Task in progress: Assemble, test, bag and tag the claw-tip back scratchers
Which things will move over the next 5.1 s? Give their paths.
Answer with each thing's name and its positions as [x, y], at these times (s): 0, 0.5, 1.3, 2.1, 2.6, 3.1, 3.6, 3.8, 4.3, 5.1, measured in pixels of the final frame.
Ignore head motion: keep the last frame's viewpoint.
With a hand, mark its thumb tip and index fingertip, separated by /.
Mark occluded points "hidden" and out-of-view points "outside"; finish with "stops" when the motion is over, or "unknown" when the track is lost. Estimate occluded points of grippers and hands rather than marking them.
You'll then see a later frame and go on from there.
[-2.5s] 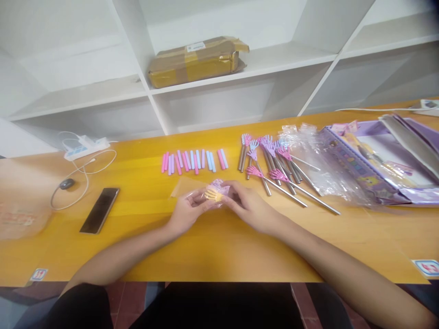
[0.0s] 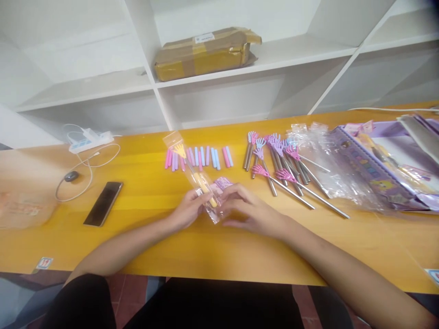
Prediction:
yellow claw back scratcher: [197, 176] [201, 174] [202, 180] [198, 182] [198, 187] [201, 190] [207, 222] [210, 230] [217, 245] [220, 255]
clear plastic sleeve bag: [193, 173] [196, 168] [196, 172] [193, 176] [188, 176] [194, 177] [207, 219] [211, 228] [218, 242] [221, 249]
small pink-purple paper tag: hidden hidden hidden hidden hidden hidden hidden [232, 188] [235, 179] [225, 196]
left hand: [215, 193]/[218, 197] [222, 206]/[222, 202] [228, 216]/[228, 209] [227, 213]/[226, 209] [227, 221]/[226, 220] [211, 201]/[215, 195] [199, 176]/[197, 166] [206, 184]/[199, 164] [215, 198]/[216, 187] [222, 215]/[222, 183]
right hand: [225, 225]/[220, 213] [222, 209]/[224, 210] [223, 207]/[225, 207] [222, 211]/[228, 211] [225, 206]/[227, 224] [219, 220]/[222, 229] [229, 197]/[230, 199] [235, 190]/[236, 182] [238, 181]/[242, 184] [231, 200]/[233, 202]

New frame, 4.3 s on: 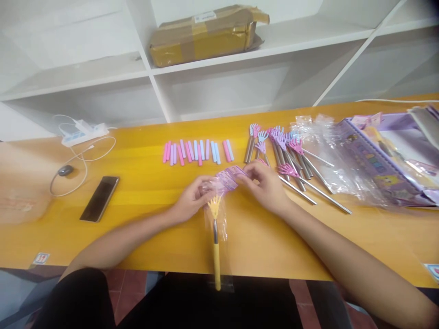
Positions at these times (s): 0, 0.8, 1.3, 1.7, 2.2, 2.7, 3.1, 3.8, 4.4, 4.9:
yellow claw back scratcher: [216, 241] [220, 251] stops
small pink-purple paper tag: [235, 174] [225, 191] [235, 173] [231, 176] [227, 180] [224, 185] [221, 192] stops
left hand: [215, 193]/[216, 182] [222, 211]/[222, 178] [221, 211]/[223, 189] [217, 206]/[224, 179] [202, 192]/[223, 178] [202, 191]/[224, 179] [202, 190]/[225, 176] [207, 194]/[224, 176] [219, 195]/[225, 189] [220, 198]/[221, 203]
right hand: [239, 176]/[243, 179] [231, 195]/[233, 198] [235, 177]/[242, 180] [240, 176]/[237, 179] [236, 182]/[231, 177] [236, 185]/[227, 180] [232, 192]/[221, 184] [233, 185]/[228, 177] [227, 201]/[226, 198] [219, 198]/[223, 196]

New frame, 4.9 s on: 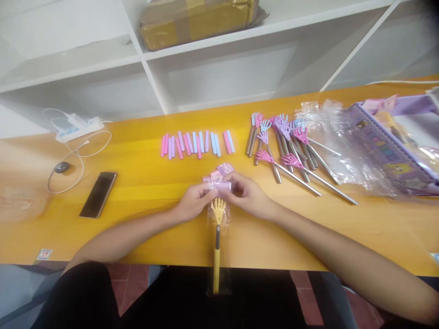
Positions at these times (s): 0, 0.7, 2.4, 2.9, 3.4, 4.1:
left hand: [220, 192]/[221, 196] [231, 243]/[231, 241] [217, 198]/[222, 200] [219, 201]/[222, 202] [211, 209]/[215, 208] [211, 210]/[217, 211]
right hand: [218, 192]/[223, 189] [232, 189]/[235, 191] unknown

